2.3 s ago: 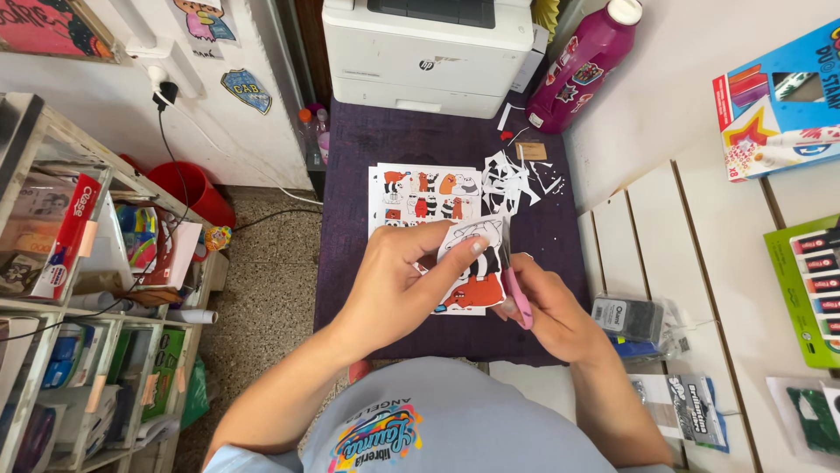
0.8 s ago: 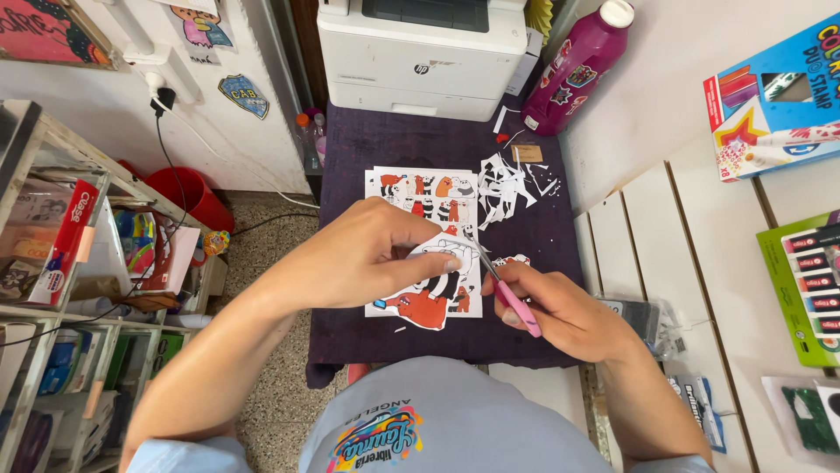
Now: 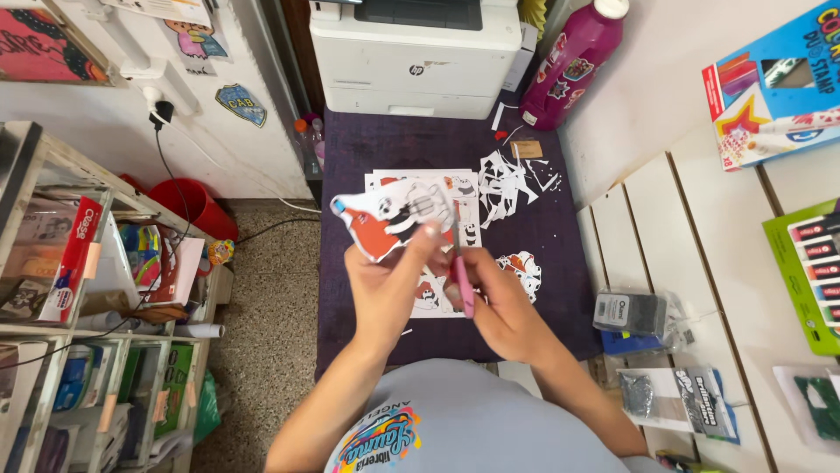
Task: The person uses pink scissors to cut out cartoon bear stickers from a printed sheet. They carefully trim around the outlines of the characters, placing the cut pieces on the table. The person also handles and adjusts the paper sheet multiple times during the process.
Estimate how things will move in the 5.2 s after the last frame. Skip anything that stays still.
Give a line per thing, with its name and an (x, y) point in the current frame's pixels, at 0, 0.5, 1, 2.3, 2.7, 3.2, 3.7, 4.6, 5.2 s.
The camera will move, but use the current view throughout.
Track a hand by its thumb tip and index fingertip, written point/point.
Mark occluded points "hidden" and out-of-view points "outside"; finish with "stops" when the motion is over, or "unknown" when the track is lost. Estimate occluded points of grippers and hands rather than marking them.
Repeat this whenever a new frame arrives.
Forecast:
pink scissors: (462, 273) (474, 267) (482, 264) (500, 266) (498, 271) (502, 268) (496, 263) (487, 281) (488, 285)
sticker of three bears with a blue phone: (394, 219) (417, 230) (424, 234) (448, 219) (452, 212) (455, 213) (458, 191) (457, 215) (457, 230)
left hand: (439, 228)/(436, 238) (453, 228)/(449, 264) (467, 228)/(455, 271) (474, 234)/(479, 242) (466, 238)/(453, 265) (465, 241)/(450, 270) (464, 221)/(455, 249) (437, 237)/(422, 264) (441, 254)/(427, 278)
right hand: (452, 291)/(442, 270) (469, 288)/(449, 274) (475, 285)/(456, 270) (489, 287)/(470, 272) (487, 292)/(468, 275) (492, 290)/(470, 275) (489, 287)/(471, 272) (485, 302)/(470, 294) (484, 306)/(466, 294)

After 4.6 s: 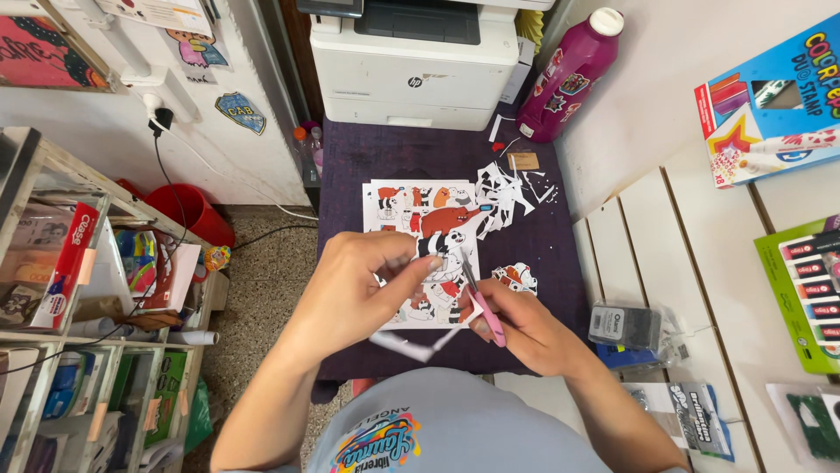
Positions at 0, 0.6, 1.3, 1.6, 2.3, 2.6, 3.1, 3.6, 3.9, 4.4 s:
pink scissors: (480, 300) (482, 303) (487, 304) (488, 304) (497, 293) (499, 281) (505, 294) (490, 293) stops
sticker of three bears with a blue phone: (450, 236) (451, 250) (455, 257) (457, 260) (469, 241) (469, 238) (480, 245) (461, 246) (460, 255) (463, 261)
left hand: (430, 259)/(415, 285) (435, 274)/(421, 299) (445, 262)/(423, 283) (452, 265)/(431, 288) (471, 259)/(450, 297) (463, 248)/(449, 283) (469, 256)/(455, 291) (436, 241)/(433, 271) (441, 250)/(433, 278) (447, 260)/(442, 287)
right hand: (479, 321)/(464, 312) (478, 324)/(460, 312) (484, 326)/(466, 322) (484, 324)/(470, 328) (483, 297)/(477, 309) (488, 300)/(481, 309) (493, 301)/(465, 284) (489, 313)/(467, 301) (486, 314)/(464, 306) (485, 315)/(467, 318)

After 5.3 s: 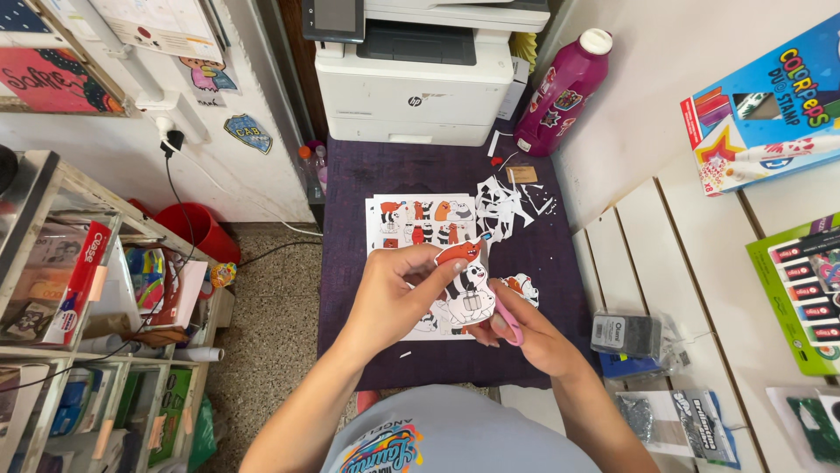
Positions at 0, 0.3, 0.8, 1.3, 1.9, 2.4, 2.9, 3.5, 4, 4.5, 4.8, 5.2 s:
pink scissors: (503, 309) (506, 318) (508, 321) (514, 314) (517, 282) (525, 227) (526, 228) (542, 286) (492, 296) (483, 283) (465, 306) (451, 295)
sticker of three bears with a blue phone: (466, 281) (472, 283) (490, 278) (498, 269) (526, 242) (523, 196) (468, 221) (513, 286) stops
paper piece with brown bear, panda and polar bear: hidden hidden hidden hidden hidden (433, 281) (433, 281) (433, 281) (433, 281) (416, 274) (399, 234) (407, 231)
paper piece with stacked red bear and panda: hidden hidden hidden hidden hidden (451, 301) (451, 301) (451, 301) (451, 301) (445, 278) (436, 228) (451, 213)
left hand: (458, 267)/(459, 276) (463, 268)/(464, 281) (470, 275)/(475, 304) (467, 264)/(467, 303) (491, 249)/(486, 286) (507, 202)/(504, 226) (451, 229)/(445, 255) (411, 273)/(411, 281) (414, 274)/(406, 267) (411, 276)/(408, 271) (393, 235)/(392, 238) (399, 230)/(398, 237)
right hand: (496, 318)/(478, 322) (492, 315)/(489, 328) (497, 312)/(505, 332) (502, 305)/(515, 328) (509, 279)/(519, 305) (517, 215)/(521, 233) (520, 223)/(506, 224) (526, 294)/(533, 289) (482, 293)/(486, 295) (471, 286)/(473, 277) (461, 316)/(460, 296) (447, 308)/(437, 301)

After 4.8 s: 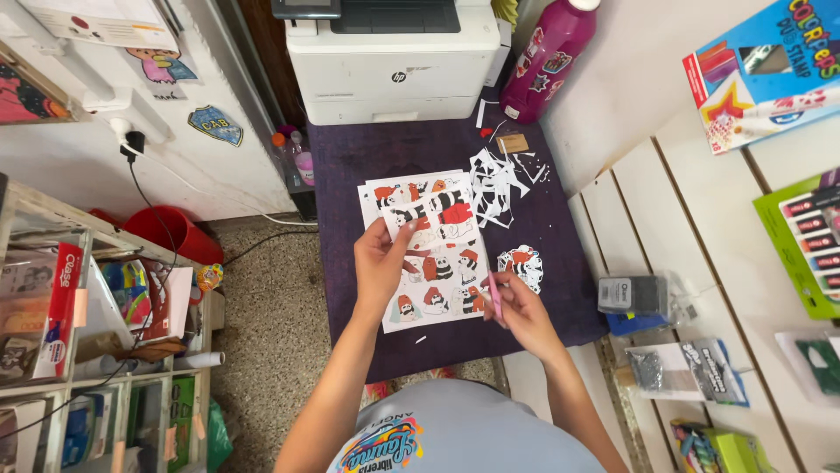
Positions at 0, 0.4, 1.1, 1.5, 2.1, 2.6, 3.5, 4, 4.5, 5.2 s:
pink scissors: (493, 289) (489, 284) (484, 263) (485, 264) (504, 270) (506, 273) (461, 286) (505, 241) (523, 262) (531, 267)
paper piece with brown bear, panda and polar bear: (408, 221) (421, 218) (430, 211) (435, 211) (458, 230) (462, 243) (401, 265) (456, 235) (454, 206) (474, 223)
paper piece with stacked red bear and panda: (454, 213) (478, 199) (485, 195) (493, 198) (519, 217) (525, 235) (447, 276) (479, 292) stops
left hand: (413, 227)/(410, 229) (430, 224)/(427, 231) (436, 221)/(433, 227) (437, 224)/(432, 229) (472, 236)/(464, 245) (485, 248)/(477, 250) (412, 276)/(404, 275) (472, 256)/(466, 251) (493, 228)/(492, 257) (527, 248)/(526, 291)
right hand: (491, 300)/(486, 279) (489, 298)/(473, 291) (481, 279)/(465, 275) (485, 281)/(471, 275) (502, 285)/(487, 278) (498, 284)/(491, 289) (465, 295)/(455, 293) (496, 246)/(500, 221) (516, 278)/(494, 258) (522, 284)/(500, 276)

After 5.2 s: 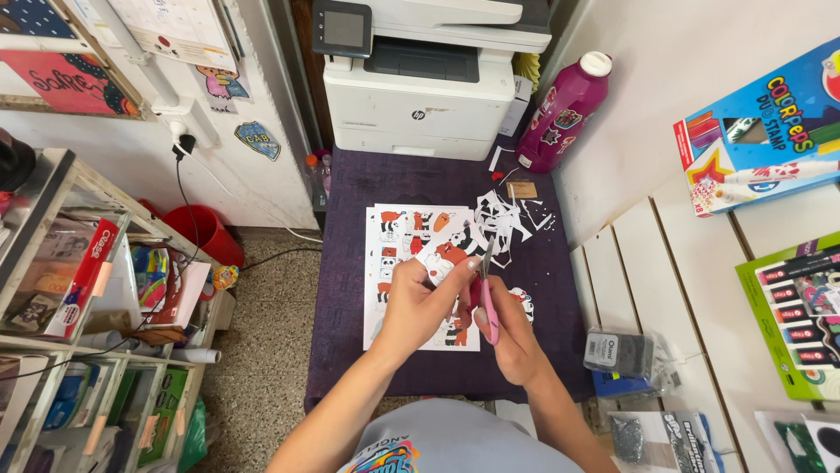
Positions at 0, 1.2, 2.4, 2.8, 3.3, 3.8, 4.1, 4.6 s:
paper piece with brown bear, panda and polar bear: (453, 250) (450, 244) (446, 254) (442, 256) (444, 262) (459, 259) (466, 257) (469, 255)
left hand: (477, 268)/(471, 309) (458, 258)/(443, 305) (457, 264)/(427, 300) (452, 265)/(419, 300) (443, 277)/(410, 308) (470, 275)/(450, 309) (476, 279)/(472, 313) (483, 277)/(477, 313)
right hand: (474, 306)/(458, 297) (479, 306)/(460, 299) (484, 318)/(465, 307) (482, 317)/(466, 310) (480, 322)/(463, 311) (488, 315)/(468, 308) (492, 313)/(474, 313) (493, 308)/(478, 312)

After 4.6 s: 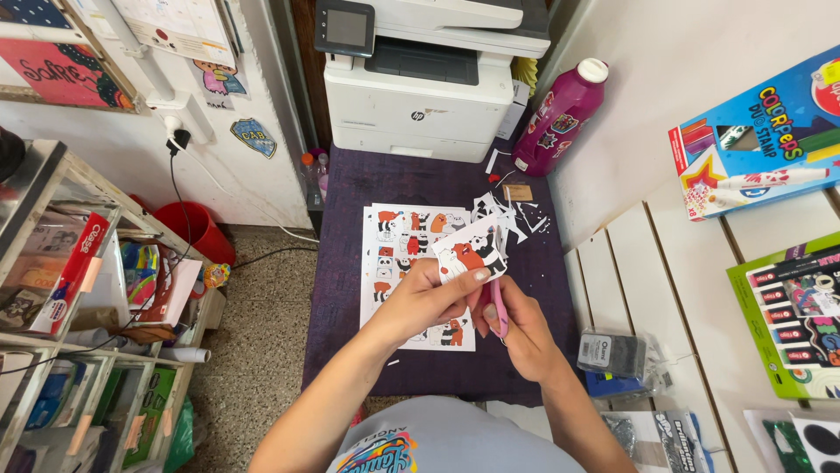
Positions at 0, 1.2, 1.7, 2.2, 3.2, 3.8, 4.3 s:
pink scissors: (497, 294) (490, 291) (488, 304) (486, 313) stops
paper piece with brown bear, panda and polar bear: (470, 252) (445, 233) (442, 239) (445, 251) (454, 267) (450, 261) (452, 272)
left hand: (483, 274)/(477, 310) (439, 242)/(437, 277) (425, 245)/(419, 272) (438, 250)/(423, 276) (444, 264)/(411, 288) (437, 265)/(408, 297) (450, 271)/(412, 292)
right hand: (492, 306)/(477, 310) (485, 309)/(466, 296) (487, 322)/(470, 315) (484, 332)/(468, 329) (487, 348)/(461, 336) (488, 327)/(470, 345) (484, 337)/(474, 333)

